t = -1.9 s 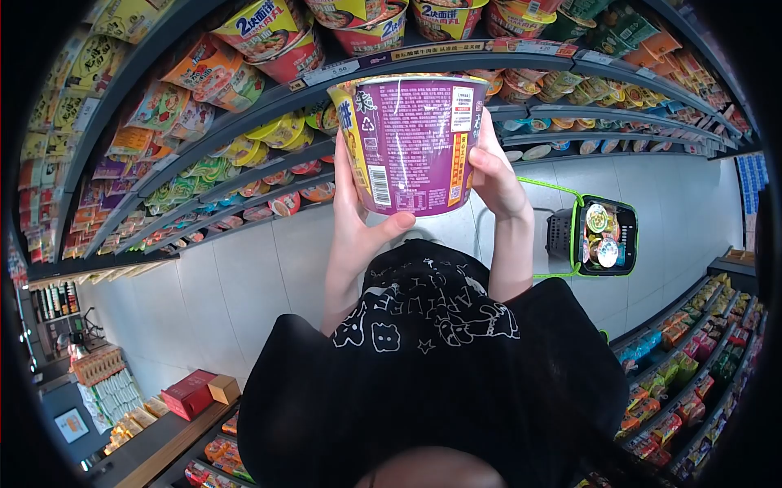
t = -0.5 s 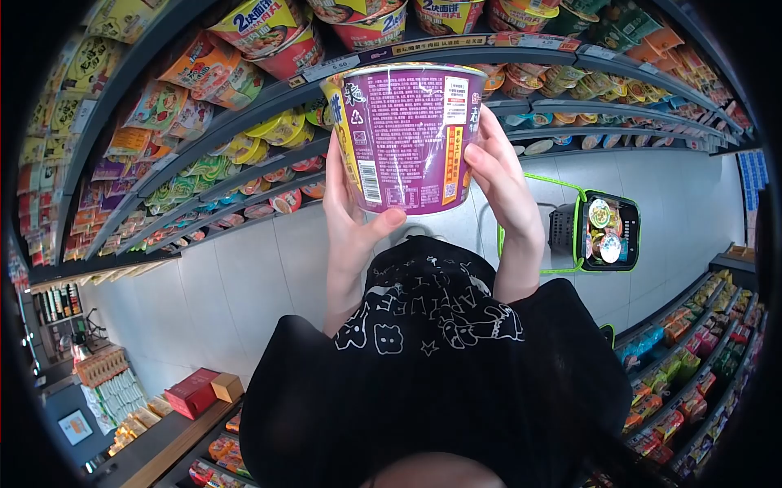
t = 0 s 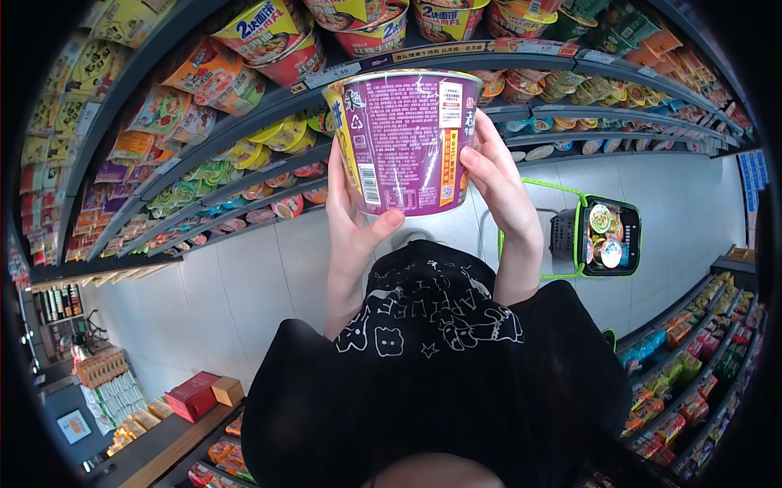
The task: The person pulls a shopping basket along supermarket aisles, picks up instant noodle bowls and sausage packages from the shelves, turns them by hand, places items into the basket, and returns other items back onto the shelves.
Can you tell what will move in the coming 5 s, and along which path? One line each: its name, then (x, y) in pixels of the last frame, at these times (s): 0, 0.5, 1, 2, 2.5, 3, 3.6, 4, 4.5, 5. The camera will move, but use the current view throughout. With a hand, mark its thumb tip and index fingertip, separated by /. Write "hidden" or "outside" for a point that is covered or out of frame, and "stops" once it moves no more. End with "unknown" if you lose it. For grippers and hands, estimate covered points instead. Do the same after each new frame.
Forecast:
purple instant noodle bowl: (403, 142) (413, 143) (405, 105) (544, 236) (625, 260) (636, 248) (624, 226) (633, 225) (633, 225) (643, 230)
left hand: (405, 210)/(349, 137) (426, 217)/(345, 126) (407, 227)/(312, 120) (505, 198)/(507, 205) (604, 251)/(600, 228) (576, 266)/(571, 256) (543, 277)/(532, 271) (513, 237)/(499, 224) (536, 228)/(514, 229) (604, 230)/(591, 214)
right hand: (467, 148)/(459, 104) (450, 175)/(498, 79) (452, 183)/(494, 41) (520, 277)/(564, 255) (594, 275)/(585, 267) (628, 256)/(621, 256) (616, 231)/(611, 228) (602, 237)/(601, 236) (552, 260)/(551, 247) (589, 235)/(591, 236)

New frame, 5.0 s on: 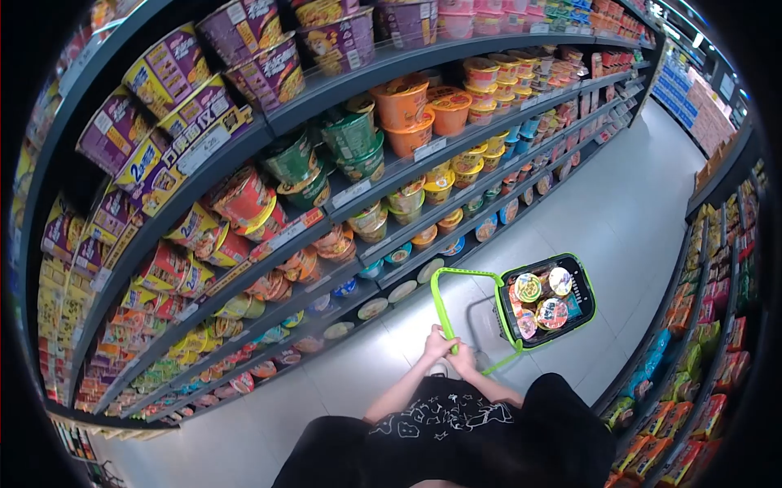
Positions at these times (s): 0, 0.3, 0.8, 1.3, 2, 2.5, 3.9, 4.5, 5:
purple instant noodle bowl: (560, 282) (565, 280) (594, 265) (624, 242) (644, 216) (652, 209) (655, 140) (657, 127) (664, 120)
black shopping basket with green handle: (544, 303) (549, 301) (577, 287) (610, 263) (633, 236) (641, 229) (652, 154) (654, 139) (662, 130)
left hand: (459, 339)/(442, 330) (505, 340)/(502, 322) (563, 330)/(545, 323) (591, 312)/(576, 302) (619, 262)/(611, 252) (650, 261)/(640, 254) (640, 166)/(639, 166) (638, 150)/(637, 150) (643, 137)/(642, 137)
right hand: (444, 352)/(452, 349) (490, 353)/(495, 352) (549, 352)/(549, 347) (584, 321)/(586, 323) (617, 268)/(620, 271) (647, 274)/(649, 274) (659, 184)/(658, 184) (654, 167)/(654, 169) (657, 152)/(657, 155)

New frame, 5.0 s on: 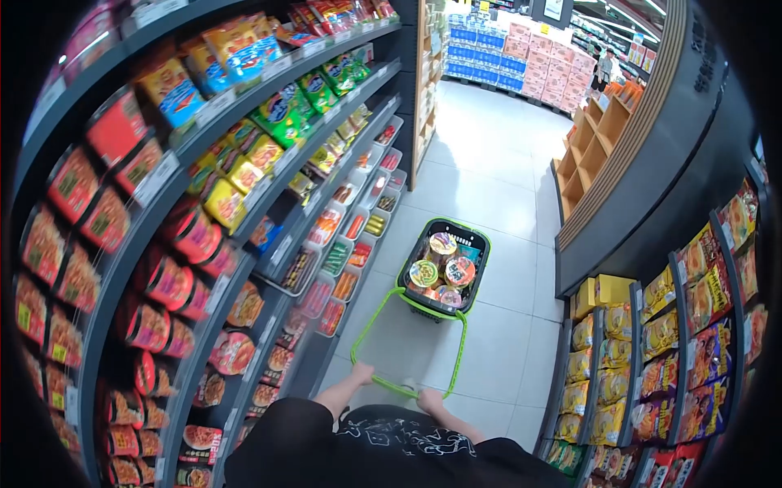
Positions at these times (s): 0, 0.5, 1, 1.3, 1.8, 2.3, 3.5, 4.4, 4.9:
purple instant noodle bowl: (442, 244) (462, 191) (474, 155) (481, 139) (489, 121) (487, 118) (480, 122) stops
black shopping basket with green handle: (444, 268) (467, 196) (480, 145) (488, 125) (494, 108) (490, 106) (476, 110) stops
red sausage package: hidden (334, 15) (334, 15) (334, 15) (334, 15) (334, 15) (334, 15) (337, 11) (362, 6)
left hand: (369, 380)/(367, 376) (411, 289)/(409, 286) (446, 212)/(449, 206) (461, 181)/(464, 177) (474, 157)/(472, 157) (476, 156)/(475, 153) (399, 161)/(399, 163) (398, 144)/(401, 145) (397, 140)/(400, 143)
right hand: (418, 398)/(421, 397) (454, 305)/(452, 302) (480, 225)/(478, 223) (486, 193)/(484, 190) (478, 158)/(479, 157) (481, 161)/(482, 162) (401, 123)/(399, 124) (337, 21)/(337, 23) (376, 6)/outside

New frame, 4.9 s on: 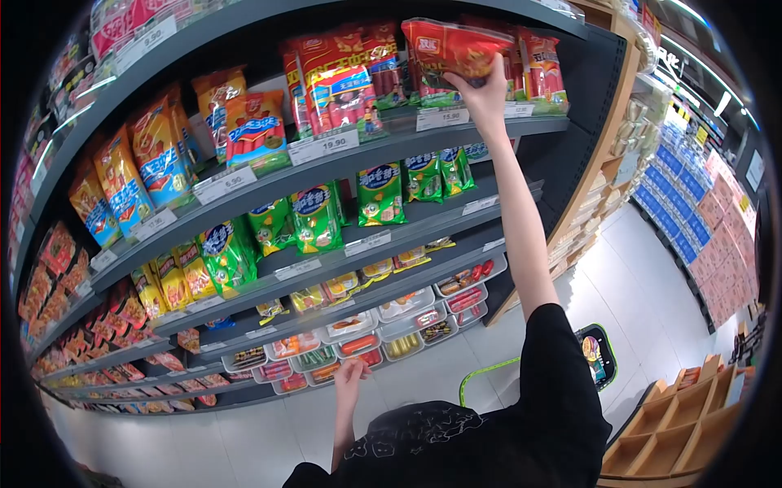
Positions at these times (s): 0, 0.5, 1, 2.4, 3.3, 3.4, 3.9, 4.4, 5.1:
red sausage package: (462, 59) (454, 275) (435, 308) (442, 313) (430, 311) (431, 311) (429, 314) (447, 282) (408, 70)
left hand: (360, 363)/(366, 366) (402, 340)/(403, 311) (425, 355)/(411, 329) (444, 358)/(422, 332) (434, 362)/(408, 333) (434, 361)/(408, 333) (430, 362)/(409, 335) (428, 339)/(443, 331) (402, 348)/(412, 337)
right hand: (449, 73)/(477, 57) (456, 284)/(463, 262) (459, 300)/(450, 291) (462, 311)/(456, 288) (452, 341)/(445, 318) (452, 340)/(445, 318) (462, 330)/(444, 315) (461, 285)/(444, 254) (404, 66)/(414, 60)

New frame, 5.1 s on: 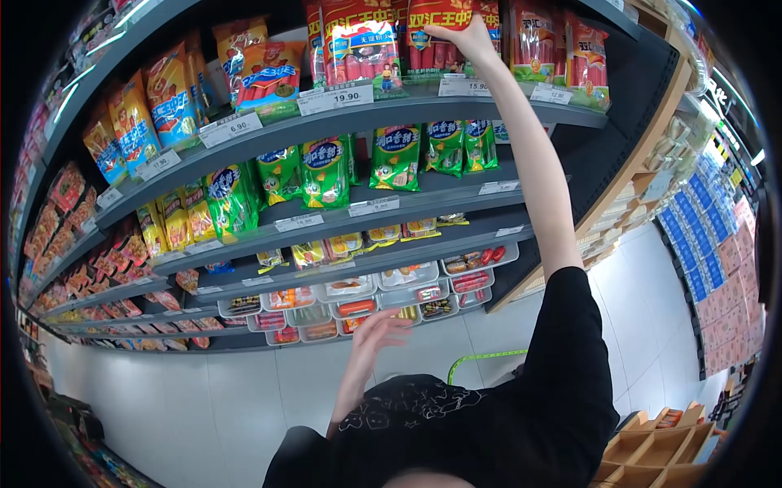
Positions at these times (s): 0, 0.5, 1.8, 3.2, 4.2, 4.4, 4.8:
red sausage package: (440, 34) (451, 73) (475, 61) hidden hidden hidden hidden
green sausage package: (324, 171) (324, 171) (326, 169) (446, 298) (439, 304) stops
left hand: (386, 322)/(400, 311) (387, 326)/(399, 315) (359, 326)/(369, 316) (414, 342)/(405, 314) (414, 354)/(404, 321) stops
right hand: (434, 28)/(446, 23) (443, 28)/(467, 12) (331, 160)/(345, 153) (460, 323)/(441, 306) (458, 328)/(448, 300) stops

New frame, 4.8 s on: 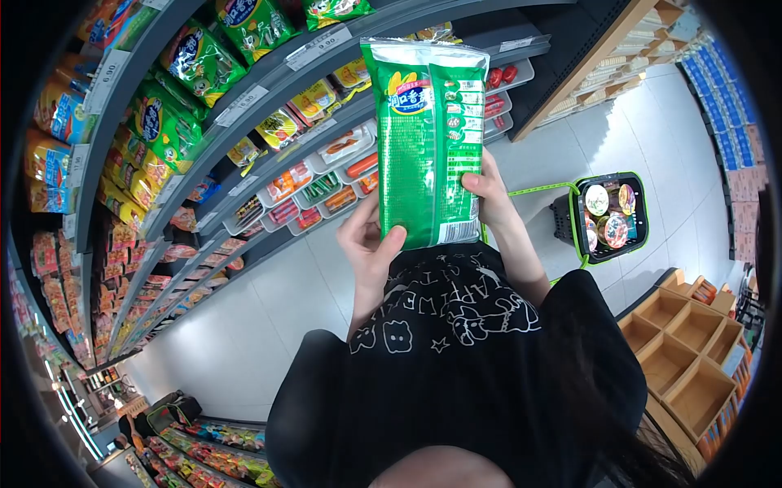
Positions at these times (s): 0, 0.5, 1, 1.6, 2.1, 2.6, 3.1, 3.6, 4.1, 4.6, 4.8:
purple instant noodle bowl: (627, 199) (627, 199) (627, 199) (627, 199) (627, 199) (627, 199) (627, 199) (627, 199) (611, 232) (598, 269) (577, 286)
black shopping basket with green handle: (608, 217) (608, 217) (608, 217) (608, 217) (608, 217) (608, 217) (608, 217) (608, 217) (603, 311) (569, 357) (532, 374)
green sausage package: (429, 144) (430, 145) (443, 136) (566, 236) (637, 232) (649, 204) (620, 211) hidden hidden hidden hidden
left hand: (402, 226)/(382, 182) (393, 231)/(382, 185) (450, 234)/(434, 166) (555, 248)/(557, 236) (628, 242)/(627, 230) (586, 253)/(586, 243) (568, 261)/(568, 246) (469, 304)/(464, 300) (489, 328)/(485, 327) (494, 350)/(490, 348) (476, 365)/(473, 362)
right hand: (465, 178)/(443, 137) (464, 190)/(448, 137) (442, 214)/(472, 163) (558, 271)/(567, 254) (637, 250)/(640, 248) (650, 217)/(655, 217) (620, 218)/(621, 214) (502, 298)/(500, 290) (474, 333)/(475, 324) (483, 348)/(489, 341) (470, 359)/(474, 350)

